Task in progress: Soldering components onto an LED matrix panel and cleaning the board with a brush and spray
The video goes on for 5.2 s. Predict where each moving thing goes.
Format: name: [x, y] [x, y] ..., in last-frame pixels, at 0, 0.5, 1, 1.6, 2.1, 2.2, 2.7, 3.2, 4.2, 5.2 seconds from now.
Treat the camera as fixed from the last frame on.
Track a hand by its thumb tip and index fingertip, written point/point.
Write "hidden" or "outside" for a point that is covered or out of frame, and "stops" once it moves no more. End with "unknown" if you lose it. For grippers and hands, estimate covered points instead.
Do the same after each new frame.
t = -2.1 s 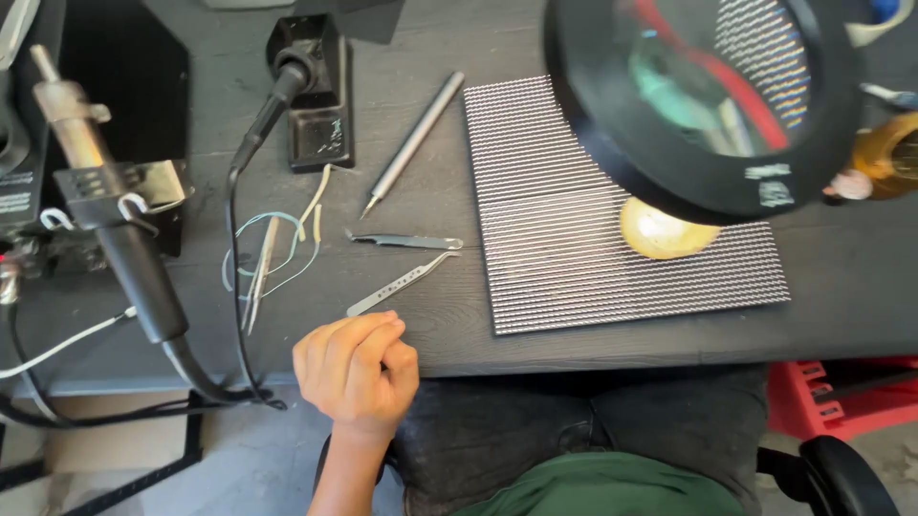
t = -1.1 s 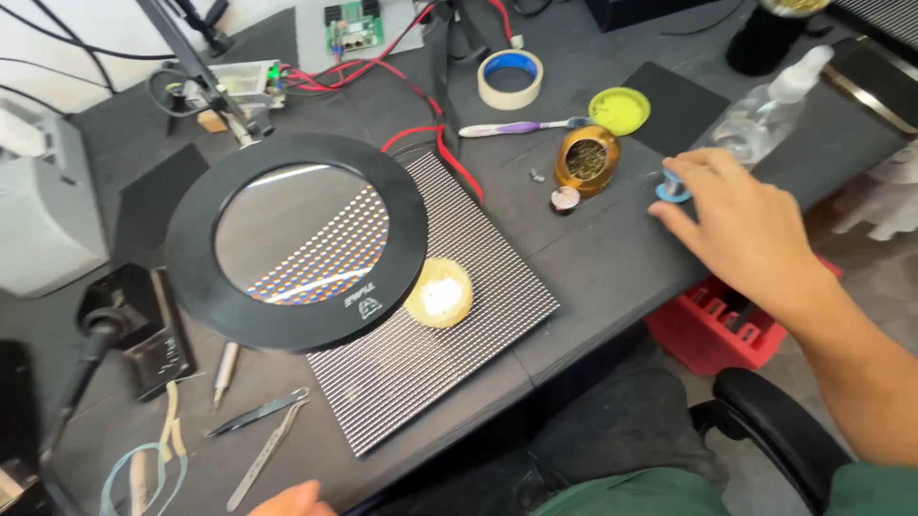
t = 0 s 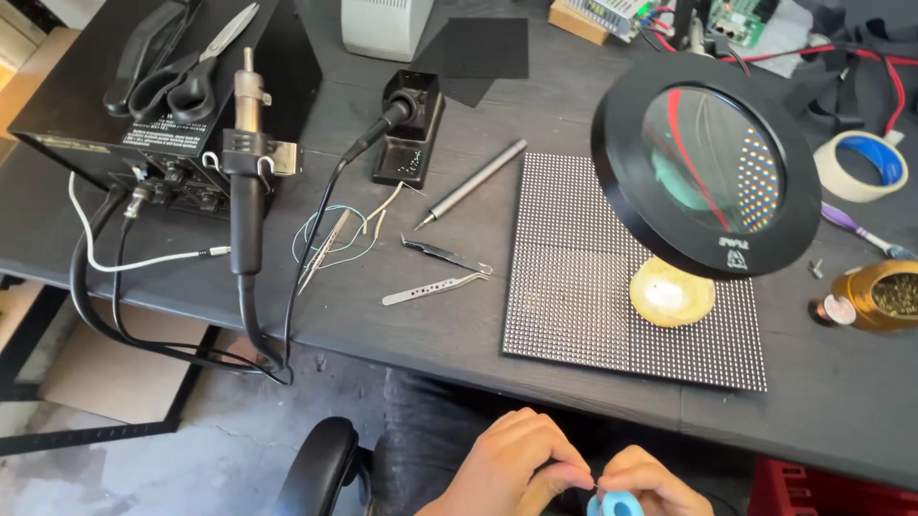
blue solder wire spool: [615, 506] [649, 484] [643, 453] [629, 349] [623, 355] [622, 359] [618, 366] [617, 365] [616, 367] [868, 361]
black-handled soldering iron: [384, 123] [384, 123] [334, 233] [445, 310] [445, 339] [443, 341] [444, 346] [444, 346] [446, 346] hidden
left hand: [587, 468]/[582, 475] [393, 173]/[354, 151] [276, 261]/[311, 239] [429, 282]/[427, 274] [441, 299]/[436, 293] stops
right hand: [611, 511]/[600, 488] [667, 504]/[649, 460] [639, 477]/[634, 435] [617, 341]/[640, 334] [611, 351]/[633, 345] [611, 352]/[634, 349] [606, 362]/[629, 353] [606, 360]/[626, 353] [605, 361]/[626, 351] [870, 355]/[903, 339]

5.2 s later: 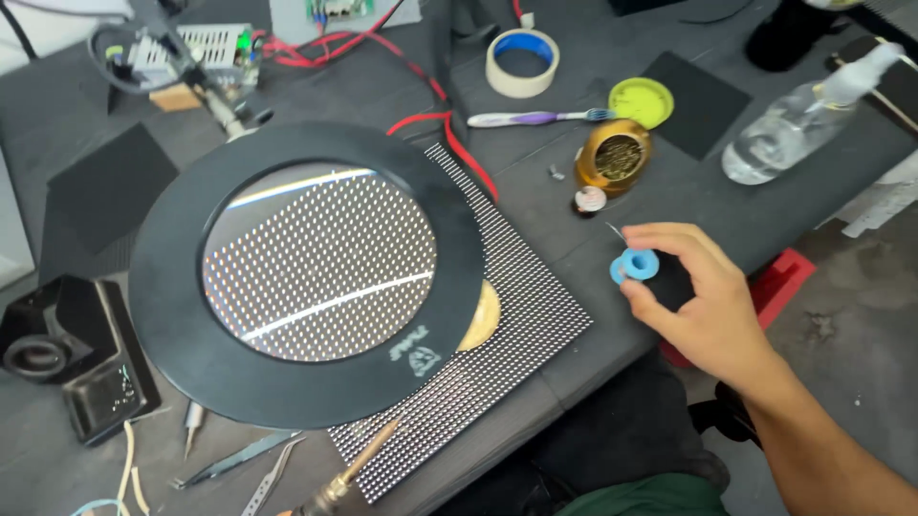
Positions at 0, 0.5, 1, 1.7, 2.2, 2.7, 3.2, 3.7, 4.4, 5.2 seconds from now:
blue solder wire spool: [635, 267] [643, 272] [643, 272] [643, 272] [643, 272] [643, 272] [636, 284] [455, 475] stops
black-handled soldering iron: hidden hidden [577, 490] outside outside outside outside outside outside outside
gold brass-wool tip cleaner: [612, 158] [600, 154] [646, 283] [643, 320] [651, 304] [662, 178] stops
right hand: [630, 271]/[638, 244] [630, 214]/[623, 119] [673, 353]/[728, 266] [680, 391]/[722, 300] [686, 367]/[710, 284] [661, 229]/[701, 142] [611, 301]/[621, 270] [436, 472]/[439, 454] stops

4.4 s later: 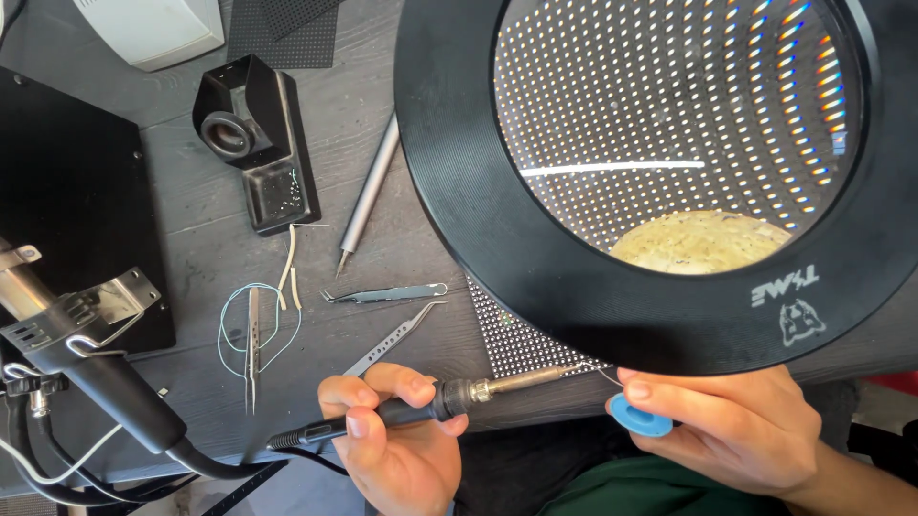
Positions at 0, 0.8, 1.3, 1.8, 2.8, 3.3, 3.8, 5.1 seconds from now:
blue solder wire spool: [640, 414] [638, 414] [636, 417] [638, 418] [642, 416] outside outside outside
black-handled soldering iron: [427, 404] [428, 405] [427, 407] [427, 407] [429, 408] [533, 431] [635, 453] [819, 508]
right hand: [620, 408]/[638, 386] [621, 408]/[633, 388] [619, 414]/[634, 394] [618, 410]/[631, 395] [620, 401]/[637, 391] outside outside outside

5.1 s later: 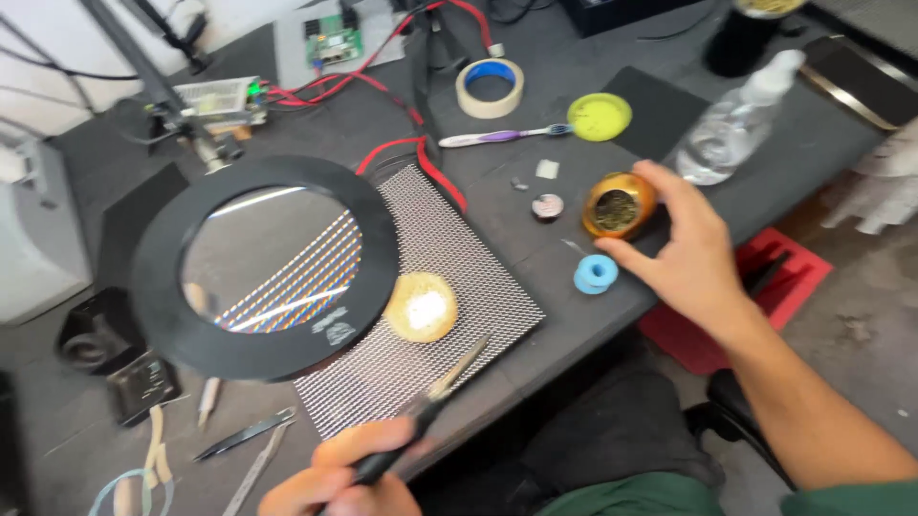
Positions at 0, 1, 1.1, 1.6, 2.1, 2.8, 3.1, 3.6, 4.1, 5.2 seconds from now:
blue solder wire spool: [595, 274] [413, 417] [410, 420] [414, 423] [411, 423] [410, 422] [411, 422] [416, 422] [414, 425] [537, 267]
black-handled soldering iron: [406, 430] [274, 485] [274, 483] [282, 480] [282, 480] [281, 480] [280, 480] [283, 482] [282, 482] [263, 493]
gold brass-wool tip cleaner: [620, 206] [592, 223] stops
left hand: [369, 478]/[365, 468] outside/[227, 513] outside/[228, 509] outside/[234, 506] outside/[234, 506] outside/[234, 507] outside/[234, 507] outside/[236, 509] outside/[235, 510] outside
right hand: [604, 242]/[636, 170] [398, 430]/[400, 403] [395, 434]/[398, 403] [395, 433]/[401, 407] [395, 433]/[397, 407] [394, 431]/[397, 408] [395, 433]/[397, 407] [398, 435]/[403, 408] [397, 437]/[400, 410] [529, 275]/[524, 252]

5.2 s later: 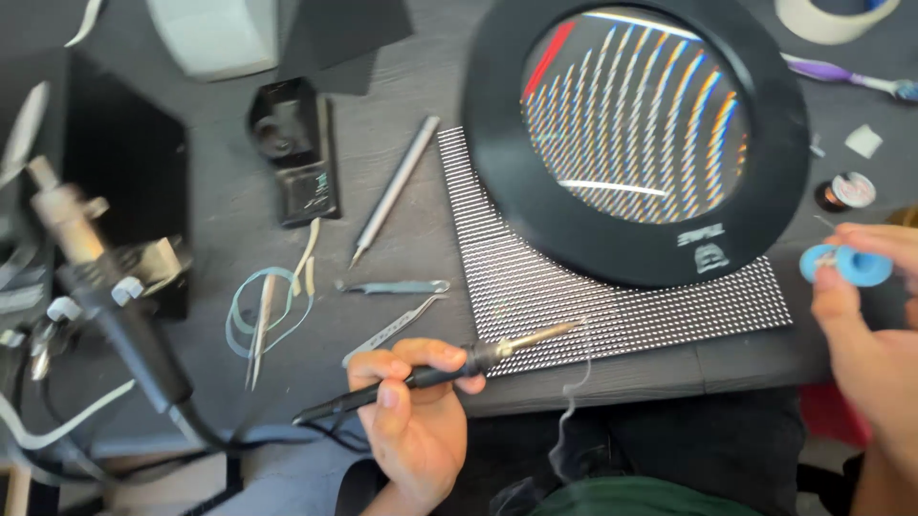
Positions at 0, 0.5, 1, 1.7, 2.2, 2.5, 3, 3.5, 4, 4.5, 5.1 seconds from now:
blue solder wire spool: [846, 265] [822, 242] stops
black-handled soldering iron: [452, 368] [217, 409] [168, 462] [157, 474] [232, 400] [305, 424] [416, 418] [380, 381] [403, 407] [440, 414] [453, 416]
black curved tweezers: [394, 287] [394, 287] [394, 287] [382, 276] [678, 291] [674, 269] [629, 314] [628, 327] [634, 279] [600, 309] [614, 356]
left hand: [390, 383]/[400, 375] [181, 461]/[190, 445] [140, 505]/[153, 485] outside [148, 453]/[163, 403] [201, 460]/[210, 406] [411, 441]/[358, 456] [327, 418]/[321, 397] [363, 467]/[273, 482] [433, 413]/[459, 434] [417, 404]/[429, 445]

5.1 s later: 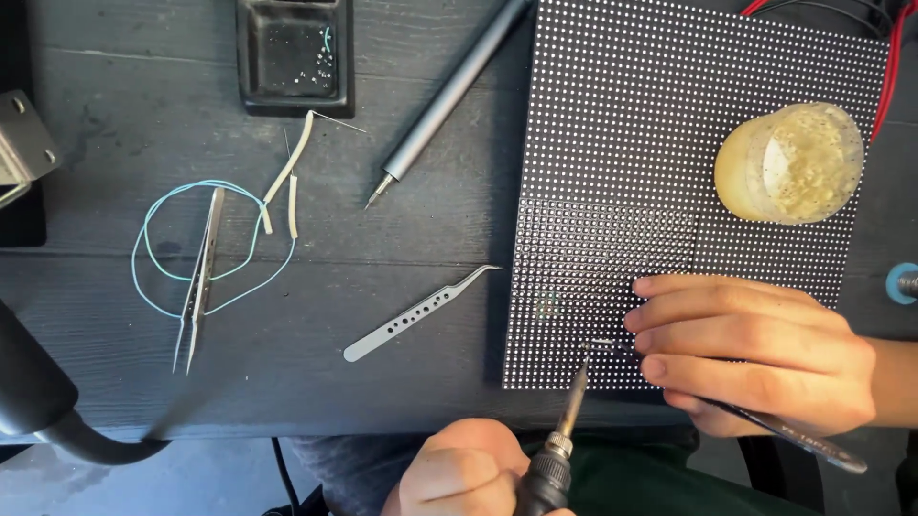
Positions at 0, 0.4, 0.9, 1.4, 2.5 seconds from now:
black-handled soldering iron: [542, 484] [544, 483] [546, 479] [549, 476] [561, 473]
black curved tweezers: [739, 409] [734, 407] [739, 387] stops
left hand: [473, 448]/outside [477, 448]/outside [482, 440]/[517, 511] [487, 437]/[513, 495] [529, 474]/[586, 508]

